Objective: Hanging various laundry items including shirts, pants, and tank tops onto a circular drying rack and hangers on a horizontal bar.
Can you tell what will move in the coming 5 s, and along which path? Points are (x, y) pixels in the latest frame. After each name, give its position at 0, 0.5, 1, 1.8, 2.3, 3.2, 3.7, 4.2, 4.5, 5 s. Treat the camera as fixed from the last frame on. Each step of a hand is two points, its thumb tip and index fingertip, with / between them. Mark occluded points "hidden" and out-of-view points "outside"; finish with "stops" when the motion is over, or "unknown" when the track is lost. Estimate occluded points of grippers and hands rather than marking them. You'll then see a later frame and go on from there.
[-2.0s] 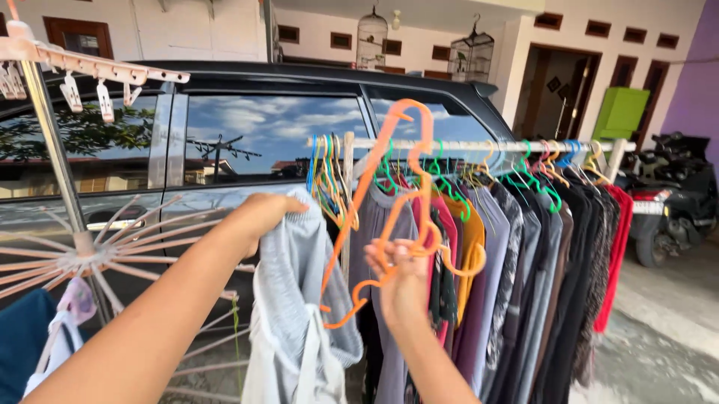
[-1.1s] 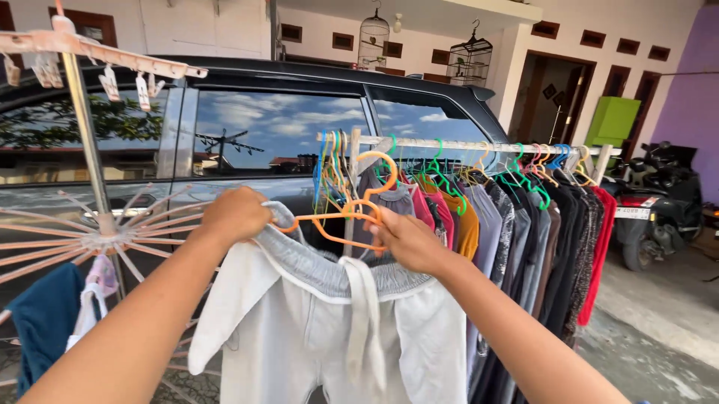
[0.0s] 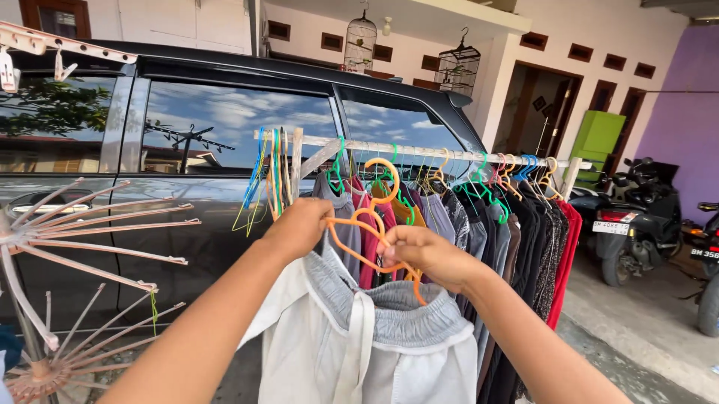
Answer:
orange plastic hanger: (375, 238) (360, 240) (333, 201) (326, 179) (336, 180) (327, 166) stops
light grey sweatpants: (365, 342) (369, 306) (301, 246) (321, 214) (328, 217) (310, 209) (287, 286) (284, 308) stops
left hand: (323, 223)/(327, 222) (311, 233)/(306, 223) (310, 199)/(312, 196) (319, 188)/(318, 188) (317, 194)/(312, 192) (323, 208)/(320, 211) (264, 257)/(272, 257) outside outside outside
right hand: (386, 250)/(384, 255) (370, 243)/(360, 245) (341, 207)/(335, 207) (327, 187)/(323, 187) (339, 187)/(334, 186) (327, 201)/(331, 176) (330, 280)/(341, 268) outside outside outside

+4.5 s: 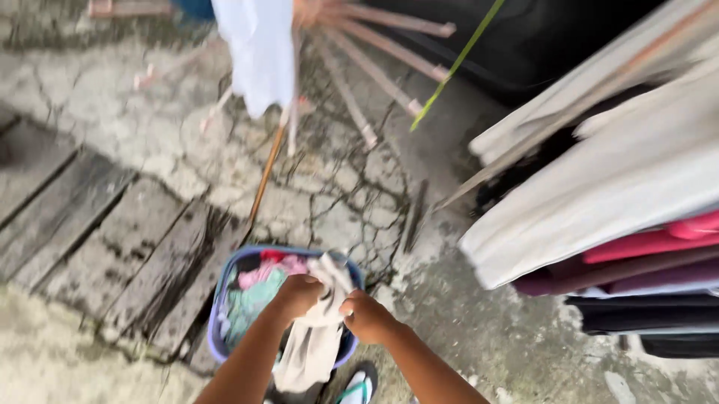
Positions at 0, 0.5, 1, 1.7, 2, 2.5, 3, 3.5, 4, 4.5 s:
cream pants: (315, 331) (311, 318) (291, 315) (321, 239) (358, 228) (353, 326) (329, 115) outside outside outside
left hand: (325, 286)/(323, 295) (281, 332)/(281, 322) (293, 279)/(300, 279) (210, 140)/(307, 166) (169, 125)/(223, 129) (194, 147)/(194, 169) (165, 191)/(219, 109) outside unknown
right hand: (348, 314)/(343, 309) (314, 322)/(316, 313) (325, 243)/(318, 230) (400, 244)/(393, 238) (499, 189)/(517, 174) unknown

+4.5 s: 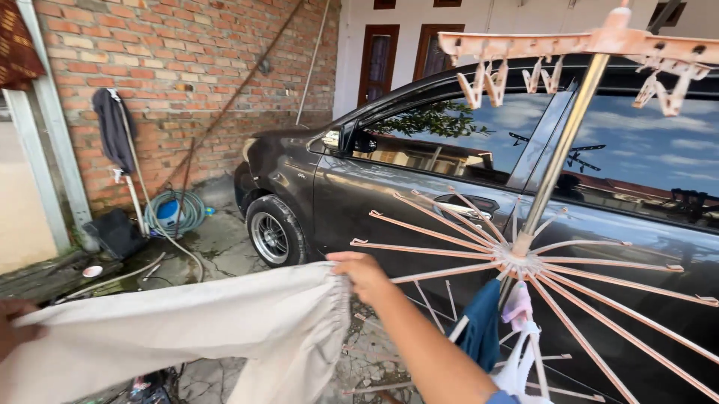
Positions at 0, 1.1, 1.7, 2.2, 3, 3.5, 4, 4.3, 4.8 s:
cream pants: (236, 325) (381, 314) (376, 335) (433, 328) stops
left hand: (52, 355)/(43, 347) (290, 294)/(289, 286) (317, 299)/(328, 280) (488, 362)/(503, 348) outside outside outside outside outside
right hand: (334, 272)/(327, 259) (506, 275)/(494, 270) (522, 295)/(512, 281) outside/(576, 393) outside outside outside outside outside

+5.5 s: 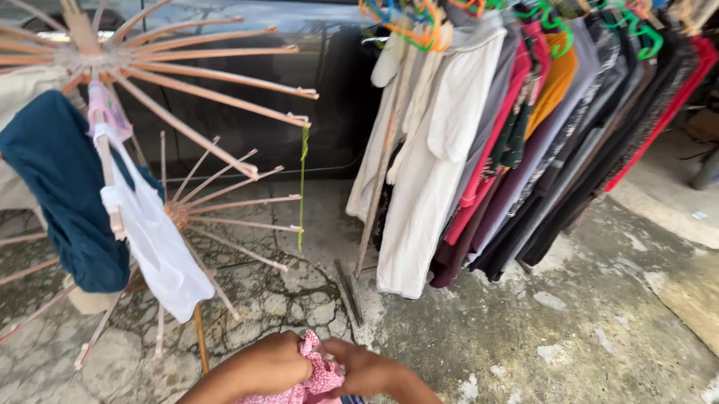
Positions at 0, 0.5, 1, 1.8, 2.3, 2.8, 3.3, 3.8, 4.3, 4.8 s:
pink patterned shirt: (309, 376) (290, 304) (305, 246) (314, 248) (308, 277) (363, 223) (412, 195) (446, 198) (479, 210) (507, 193)
left hand: (308, 368)/(304, 366) (311, 214)/(324, 209) (276, 104)/(311, 131) (197, 73)/(222, 97) (301, 160)/(302, 165) (308, 118)/(305, 125) (312, 94)/(300, 113) (373, 71)/(359, 95) (527, 48)/(542, 47) (481, 6)/(493, 8)
right hand: (330, 400)/(321, 358) (340, 254)/(346, 243) (343, 205)/(366, 192) (495, 122)/(468, 127) outside outside outside (600, 76)/(583, 72) (535, 145)/(540, 161) (608, 151)/(581, 147)

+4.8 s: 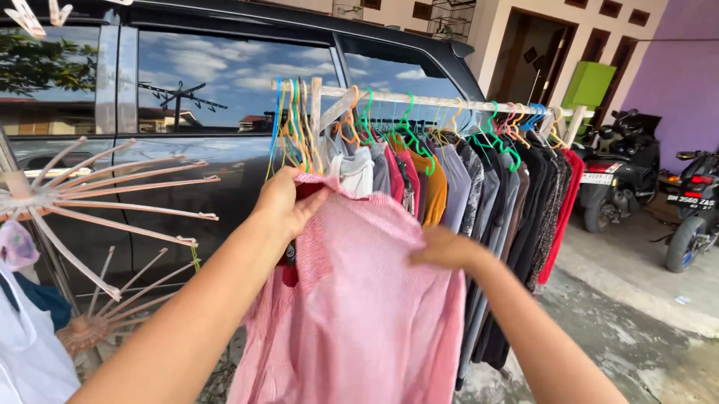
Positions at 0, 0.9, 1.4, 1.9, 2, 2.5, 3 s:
pink patterned shirt: (359, 303) (263, 280) (266, 287) (264, 276) (265, 274) (197, 262) (197, 231)
left hand: (294, 169)/(308, 169) (277, 199)/(286, 201) (193, 246)/(189, 225) (193, 238)/(198, 241) (191, 233)/(193, 239) (199, 224)/(200, 229) (200, 208)/(179, 219)
right hand: (402, 270)/(401, 263) (306, 264)/(294, 256) (340, 210)/(337, 213) (326, 221)/(332, 227) (326, 217)/(332, 223) (326, 168)/(323, 170) (304, 136)/(309, 140)

